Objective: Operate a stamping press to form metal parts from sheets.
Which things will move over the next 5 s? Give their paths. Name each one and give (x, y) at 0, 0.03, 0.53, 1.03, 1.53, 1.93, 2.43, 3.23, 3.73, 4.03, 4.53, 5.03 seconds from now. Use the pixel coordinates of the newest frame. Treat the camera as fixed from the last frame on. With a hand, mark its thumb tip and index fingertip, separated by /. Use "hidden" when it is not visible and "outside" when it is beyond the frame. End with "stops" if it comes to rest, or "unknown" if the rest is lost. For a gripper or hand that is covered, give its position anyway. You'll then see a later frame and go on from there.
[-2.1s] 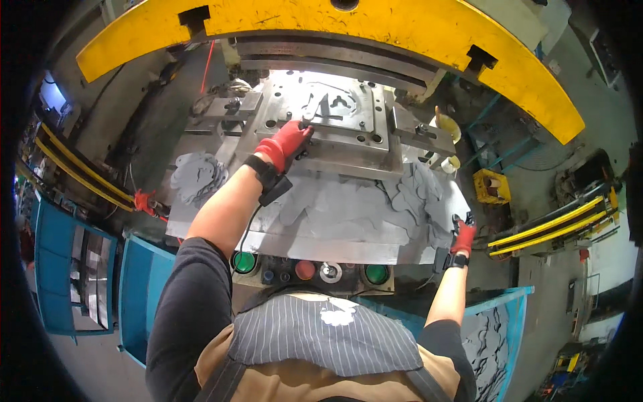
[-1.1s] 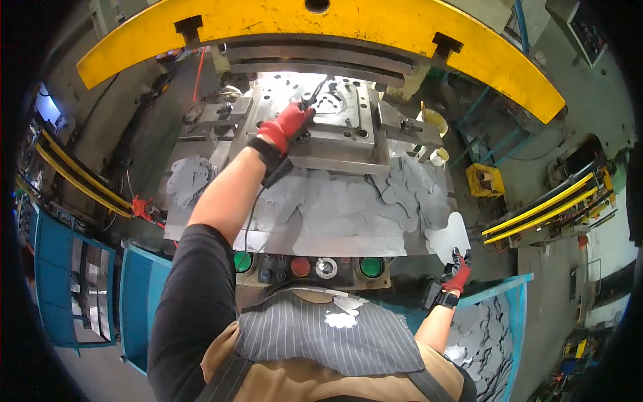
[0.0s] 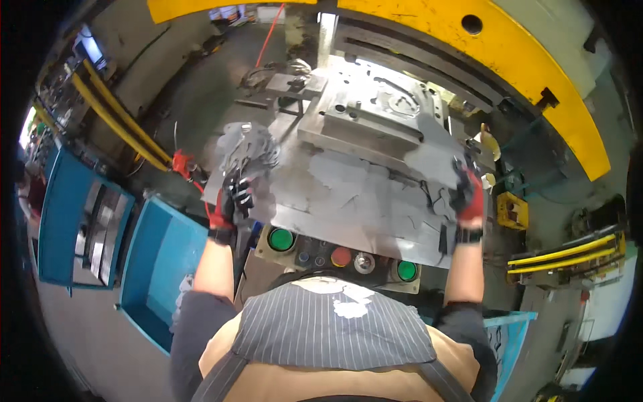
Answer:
metal pickup tongs: (238, 161) (238, 157) (224, 199) (218, 178) hidden hidden hidden (230, 190) (357, 110) (408, 104) (403, 108) (399, 87)
gray shaped metal plate: (436, 151) (431, 141) (396, 95) (393, 98) (393, 98) (393, 98) (393, 98) (393, 98) (393, 98) (393, 98) (396, 96) (399, 98)
left hand: (235, 172)/(238, 179) (237, 175)/(242, 181) (233, 228)/(236, 225) (236, 219)/(235, 212) (261, 245)/(260, 238) (272, 236)/(268, 235) (273, 235)/(269, 233) (242, 225)/(242, 222) (343, 144)/(346, 147) (400, 120)/(393, 122) (399, 122)/(394, 126) (399, 97)/(398, 106)
right hand: (460, 176)/(461, 166) (458, 162)/(457, 155) (407, 97)/(416, 97) (392, 118)/(404, 102) (416, 284)/(417, 278) (408, 275)/(410, 270) (405, 273)/(406, 269) (464, 233)/(484, 227) (468, 237)/(488, 233) (466, 237)/(486, 233) (465, 235)/(487, 232) (466, 235)/(485, 228)

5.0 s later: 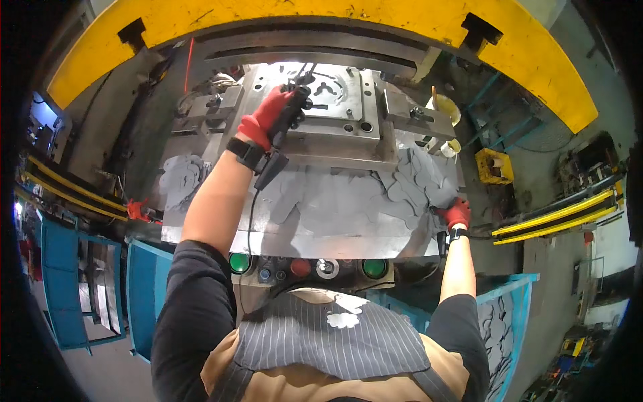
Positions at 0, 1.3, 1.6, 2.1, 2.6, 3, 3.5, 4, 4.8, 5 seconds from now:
metal pickup tongs: (302, 76) (210, 162) (178, 197) (162, 196) (188, 197) (193, 220) (172, 234) (168, 276) hidden hidden
gray shaped metal plate: (316, 85) (223, 131) (179, 178) stops
gray shaped metal plate: (441, 193) (447, 192) (450, 191) (454, 195) (447, 176) (321, 86) (318, 85) (313, 90) stops
left hand: (303, 88)/(308, 98) (214, 195)/(216, 195) (181, 211)/(185, 220) (180, 220)/(188, 209) (210, 225)/(211, 218) (208, 250)/(210, 247) (189, 259)/(192, 254) (187, 278)/(189, 275) (234, 259)/(231, 256) (235, 256)/(233, 253)
right hand: (438, 212)/(459, 199) (446, 211)/(460, 200) (454, 212)/(455, 202) (463, 204)/(475, 198) (461, 190)/(469, 178) (354, 81)/(354, 84) (330, 86)/(341, 77) (421, 235)/(431, 225) (380, 267)/(380, 260) (379, 263)/(382, 259)

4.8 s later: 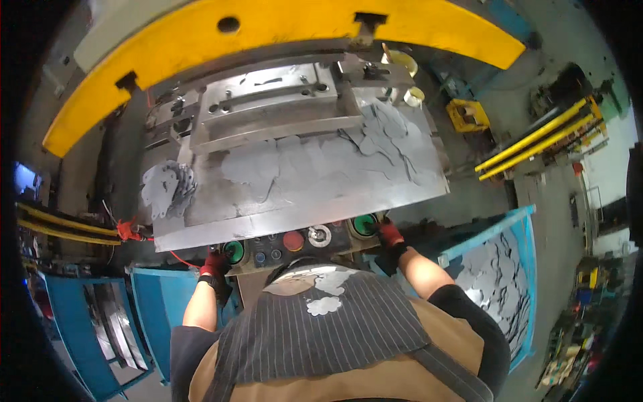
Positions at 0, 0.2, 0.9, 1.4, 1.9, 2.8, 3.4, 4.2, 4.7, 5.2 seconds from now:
metal pickup tongs: hidden hidden (143, 275) (250, 90) (263, 78) (216, 100) (156, 209) (161, 229) (154, 256) hidden
gray shaped metal plate: (266, 76) (266, 76) (266, 76) (266, 76) (266, 76) (226, 74) (157, 184) stops
gray shaped metal plate: hidden hidden (418, 141) (419, 138) (420, 138) (423, 141) (334, 121) (274, 63) stops
left hand: (230, 253)/(228, 251) (231, 249)/(228, 246) (167, 275)/(172, 274) (247, 113)/(248, 109) (262, 93)/(260, 95) (218, 131)/(221, 131) (162, 220)/(173, 211) (182, 246)/(185, 241) (181, 267)/(180, 262) (232, 252)/(228, 248)
right hand: (374, 226)/(373, 220) (372, 223)/(374, 218) (421, 158)/(437, 148) (422, 154)/(442, 145) (421, 153)/(442, 146) (437, 161)/(437, 150) (373, 138)/(366, 124) (293, 58)/(300, 53) (377, 127)/(383, 114) (375, 227)/(374, 220)

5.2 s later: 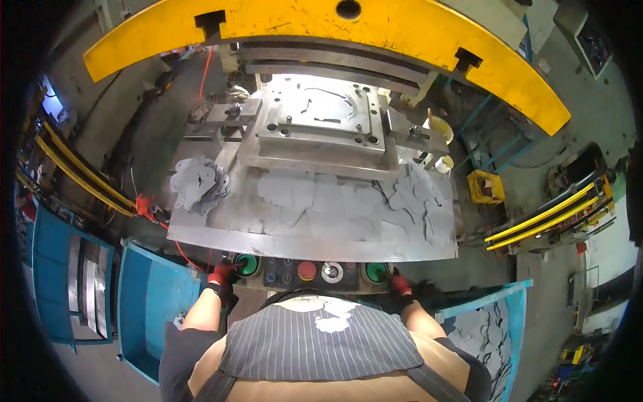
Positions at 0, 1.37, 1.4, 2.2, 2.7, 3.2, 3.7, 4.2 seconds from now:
metal pickup tongs: hidden (140, 268) (136, 252) (311, 104) (218, 157) (183, 204) (228, 208) (231, 203)
gray shaped metal plate: (328, 105) (328, 105) (328, 105) (329, 101) (234, 123) (193, 179) stops
left hand: (239, 266)/(236, 260) (167, 264)/(172, 263) (166, 257)/(171, 256) (309, 123)/(304, 121) (220, 185)/(218, 178) (181, 219)/(182, 228) (241, 235)/(238, 233) (253, 227)/(253, 221)
right hand: (382, 275)/(382, 269) (399, 264)/(403, 259) (394, 261)/(400, 255) (385, 253)/(393, 249) (384, 254)/(394, 249) (388, 254)/(396, 246) (432, 222)/(449, 215) (428, 226)/(453, 210)

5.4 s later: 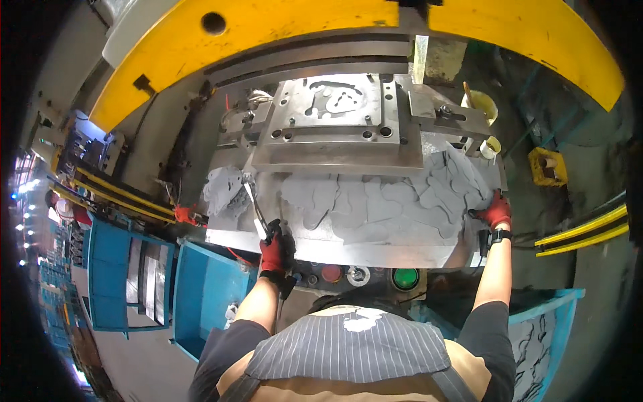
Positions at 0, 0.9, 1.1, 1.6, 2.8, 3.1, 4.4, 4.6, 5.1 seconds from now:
metal pickup tongs: (256, 209) (279, 211) (281, 211) (276, 211) (272, 207) (268, 206) (270, 208) stops
gray shaped metal plate: hidden (452, 192) (452, 188) (451, 184) (444, 189) (436, 199) (371, 202) (371, 216) (369, 214)
left hand: (278, 230)/(280, 225) (290, 236)/(290, 235) (293, 238)/(293, 234) (289, 235)/(291, 232) (284, 229)/(286, 227) (281, 231)/(284, 227) (283, 230)/(286, 229) (285, 230)/(287, 230) (288, 231)/(290, 233)
right hand: (477, 215)/(500, 190) (446, 212)/(467, 196) (438, 215)/(456, 198) (444, 212)/(458, 193) (439, 204)/(456, 188) (429, 221)/(444, 203) (395, 208)/(386, 194) (392, 229)/(389, 212) (380, 222)/(385, 210)

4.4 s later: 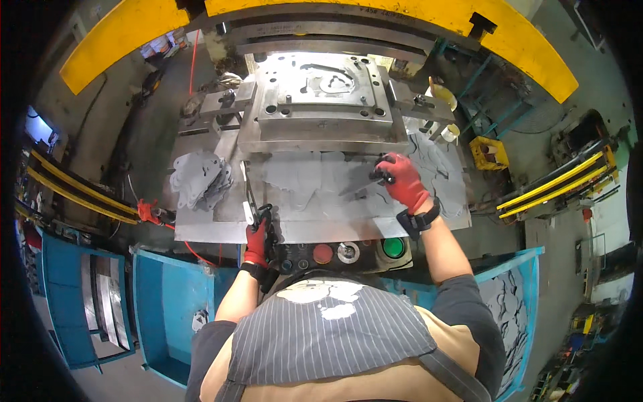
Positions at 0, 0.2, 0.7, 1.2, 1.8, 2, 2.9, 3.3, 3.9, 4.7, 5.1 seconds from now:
metal pickup tongs: (248, 195) (250, 193) (251, 193) (258, 192) (253, 197) (252, 193) hidden hidden hidden (302, 100) (312, 98)
gray shaped metal plate: (362, 179) (356, 194) (354, 192) (346, 77) (329, 81) stops
left hand: (265, 218)/(267, 217) (267, 217)/(269, 218) (269, 219)/(270, 221) (273, 218)/(273, 219) (270, 222)/(270, 221) (269, 220)/(271, 220) (254, 256)/(251, 249) (259, 255)/(256, 247) (255, 257)/(251, 250) (295, 131)/(296, 126) (315, 112)/(312, 105)
right hand: (387, 182)/(381, 169) (380, 204)/(376, 188) (371, 197)/(371, 186) (375, 80)/(371, 80) (345, 83)/(350, 77) (325, 82)/(327, 73) (403, 247)/(400, 245) (401, 249)/(403, 246) (402, 251)/(400, 245) (405, 225)/(415, 216) unknown

